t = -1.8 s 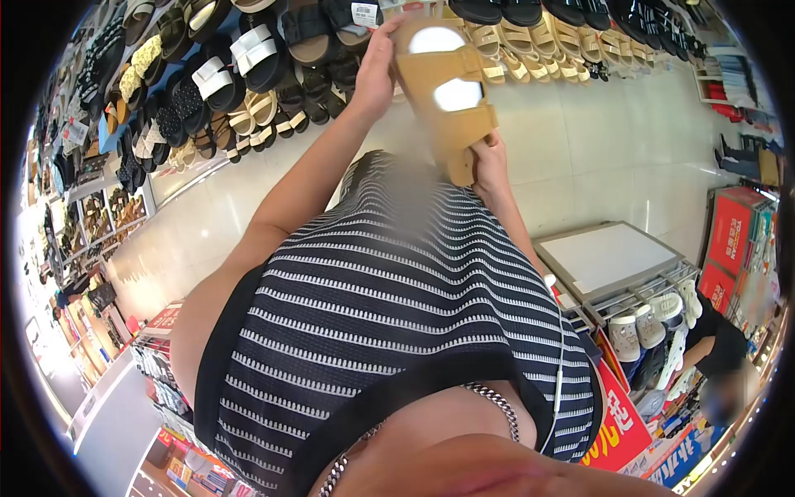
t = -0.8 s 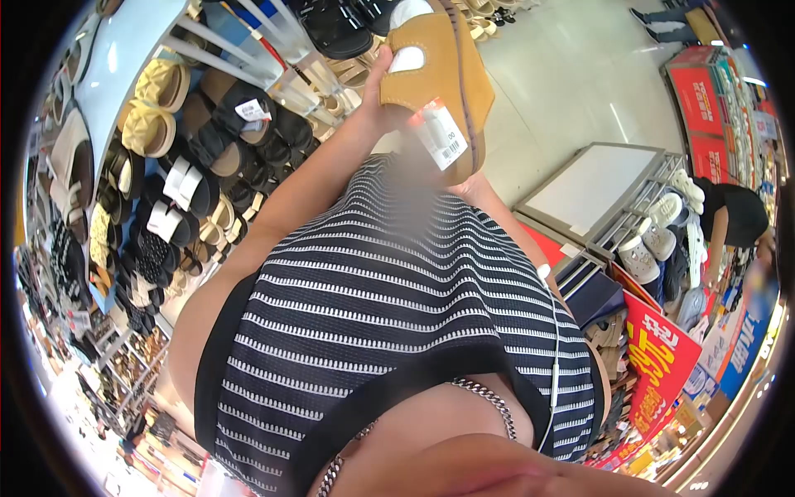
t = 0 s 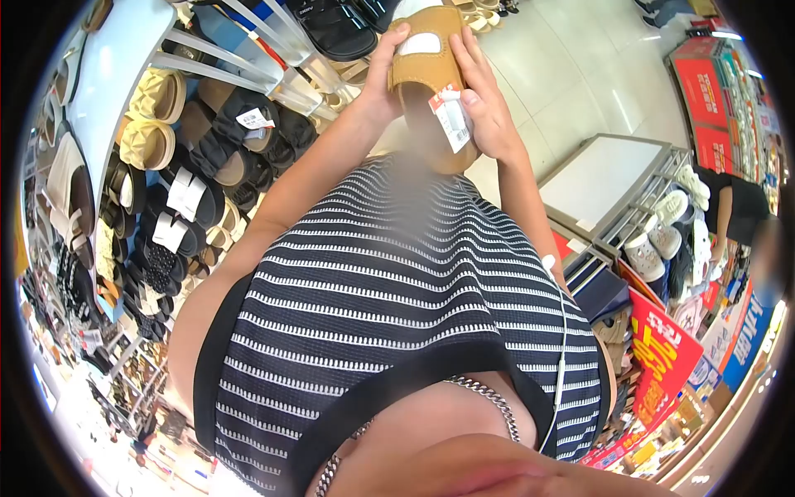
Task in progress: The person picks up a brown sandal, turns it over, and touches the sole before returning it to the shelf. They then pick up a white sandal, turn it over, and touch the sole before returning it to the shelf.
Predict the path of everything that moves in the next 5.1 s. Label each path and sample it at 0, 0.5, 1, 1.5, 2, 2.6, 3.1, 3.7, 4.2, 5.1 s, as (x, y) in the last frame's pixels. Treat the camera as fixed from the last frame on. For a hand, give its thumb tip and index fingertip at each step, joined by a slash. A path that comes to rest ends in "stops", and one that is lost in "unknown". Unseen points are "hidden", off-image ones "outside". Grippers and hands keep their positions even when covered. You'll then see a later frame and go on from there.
tan two-strap sandal with price tag: (429, 81) (514, 67) (594, 85) (631, 97) (639, 62) outside (635, 3) (656, 15) (662, 21) outside
tan two-strap sandal: (518, 79) (551, 68) (627, 80) (658, 95) (663, 61) (642, 8) hidden hidden hidden hidden
left hand: (405, 25)/(439, 26) (477, 18)/(504, 24) (571, 28)/(590, 32) (631, 52)/(646, 64) (633, 32)/(645, 47) outside outside outside/(647, 3) (661, 9)/(656, 15) outside
right hand: (463, 94)/(459, 40) (553, 125)/(554, 66) (613, 131)/(633, 103) (645, 112)/(650, 104) (654, 76)/(665, 67) (644, 36)/(646, 22) outside (669, 12)/(662, 2) (677, 22)/(674, 16) outside

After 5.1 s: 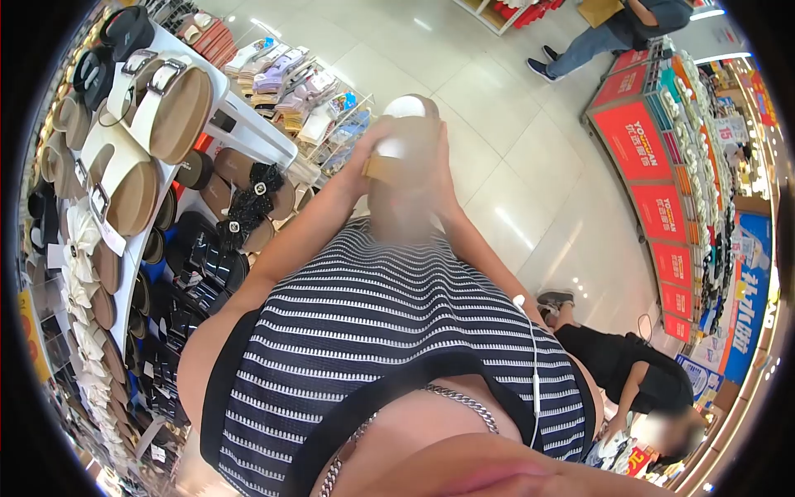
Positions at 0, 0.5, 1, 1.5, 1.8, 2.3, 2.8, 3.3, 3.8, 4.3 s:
tan two-strap sandal with price tag: (400, 162) (408, 96) (469, 63) (479, 39) outside outside outside outside outside outside
tan two-strap sandal: hidden hidden hidden (487, 8) outside outside outside outside outside outside
left hand: (390, 122)/(413, 122) (380, 67)/(398, 68) (446, 34)/(458, 35) (459, 15)/(475, 14) outside outside outside outside outside outside
right hand: (414, 158)/(435, 127) (430, 114)/(430, 79) (492, 48)/(485, 18) (497, 46)/(492, 18) (483, 3)/outside outside outside outside outside outside

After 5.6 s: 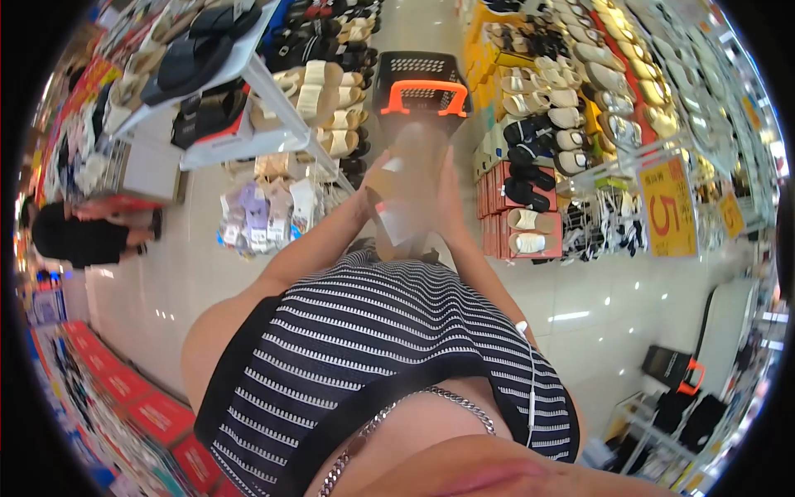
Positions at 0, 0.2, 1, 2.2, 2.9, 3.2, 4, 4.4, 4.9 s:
tan two-strap sandal with price tag: (404, 184) (406, 187) (447, 132) (401, 55) (414, 7) outside outside outside outside
black shopping basket with orange handle: (422, 92) (422, 92) (422, 92) (429, 68) (423, 32) (419, 40) stops
left hand: (390, 147)/(422, 147) (389, 152)/(415, 143) (438, 102)/(460, 99) (405, 55)/(408, 60) outside outside outside outside outside
right hand: (408, 194)/(447, 151) (425, 180)/(446, 146) (491, 135)/(485, 125) (446, 60)/(442, 58) (436, 15)/(433, 6) outside outside outside outside

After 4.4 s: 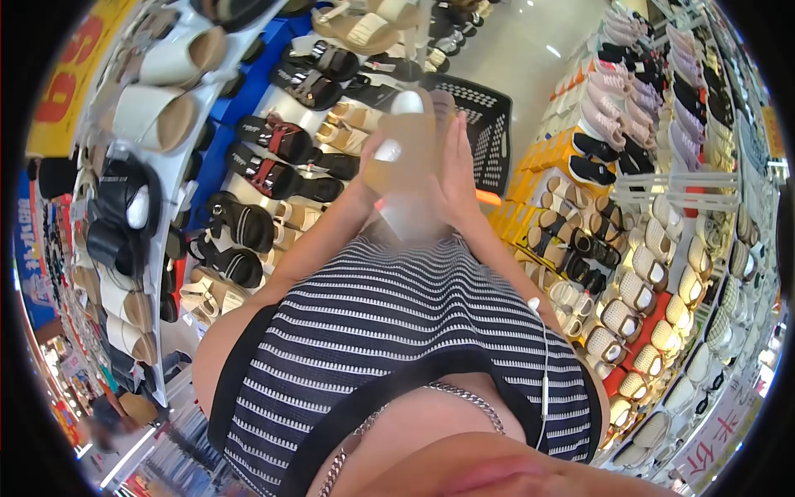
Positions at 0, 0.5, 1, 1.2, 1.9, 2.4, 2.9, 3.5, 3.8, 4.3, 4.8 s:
tan two-strap sandal with price tag: (401, 162) (465, 116) (451, 87) (454, 63) outside outside (569, 7) (588, 11) (588, 5) outside outside
tan two-strap sandal: hidden (499, 111) (490, 88) (492, 64) (512, 1) outside outside outside outside outside outside
black shopping basket with orange handle: (470, 137) (470, 137) (482, 129) (501, 118) (546, 83) stops
left hand: (380, 125)/(418, 120) (439, 90)/(475, 88) (427, 68)/(458, 63) (432, 43)/(462, 42) outside outside outside (586, 5)/(576, 0) outside outside outside
right hand: (423, 167)/(460, 119) (510, 117)/(521, 92) (502, 154)/(494, 148) (515, 144)/(511, 133) outside outside outside (603, 9)/outside (603, 3)/outside outside outside

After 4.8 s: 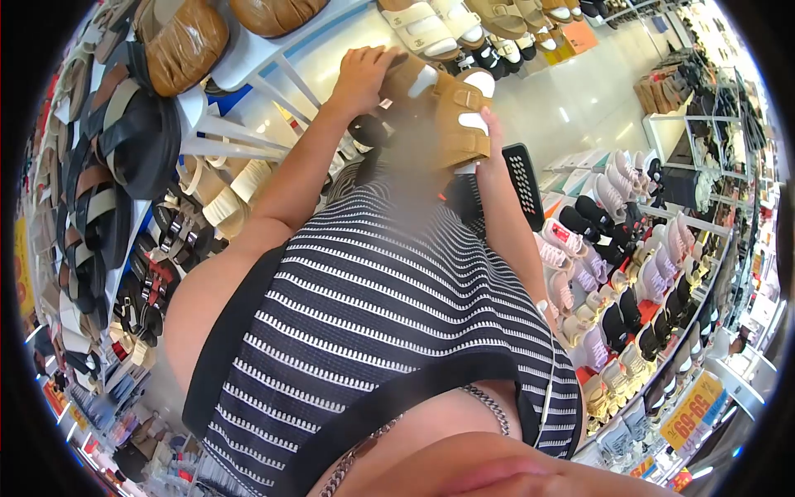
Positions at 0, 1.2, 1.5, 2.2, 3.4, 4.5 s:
tan two-strap sandal with price tag: (463, 124) (466, 108) (431, 81) (385, 58) stops
tan two-strap sandal: (405, 81) (340, 72) (337, 72) (339, 76) (348, 85) (341, 78)
black shopping basket with orange handle: (503, 193) (503, 193) (503, 193) (503, 193) (503, 193) (525, 210)
left hand: (379, 87)/(397, 53) (383, 114)/(386, 89) (385, 107)/(383, 83) (370, 110)/(377, 114) (360, 97)/(376, 109) (467, 201)/(464, 195)
right hand: (485, 108)/(460, 98) (515, 122)/(494, 104) (461, 101)/(454, 93) (403, 79)/(377, 94) (403, 73)/(404, 73) (451, 219)/(456, 209)

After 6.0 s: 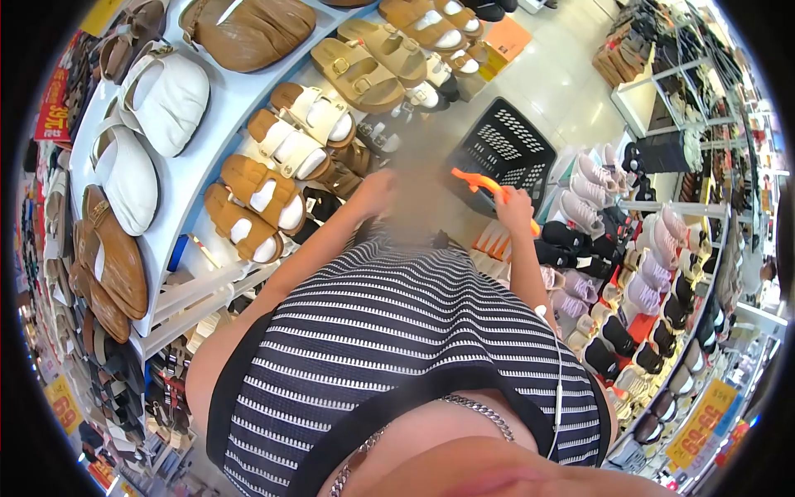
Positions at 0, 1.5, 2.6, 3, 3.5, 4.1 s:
black shopping basket with orange handle: (501, 159) (533, 109) stops
tan two-strap sandal: (457, 15) (450, 7) outside outside (453, 7) (467, 1)
left hand: (399, 189)/(400, 179) (425, 169)/(417, 168) (431, 170)/(423, 167) (436, 170)/(426, 167) (434, 166)/(422, 164) (410, 176)/(397, 171)
right hand: (498, 193)/(505, 188) (467, 21)/(464, 25) (477, 14)/(476, 14) (484, 17)/(480, 14) (480, 25)/(478, 29) (393, 88)/(385, 81)

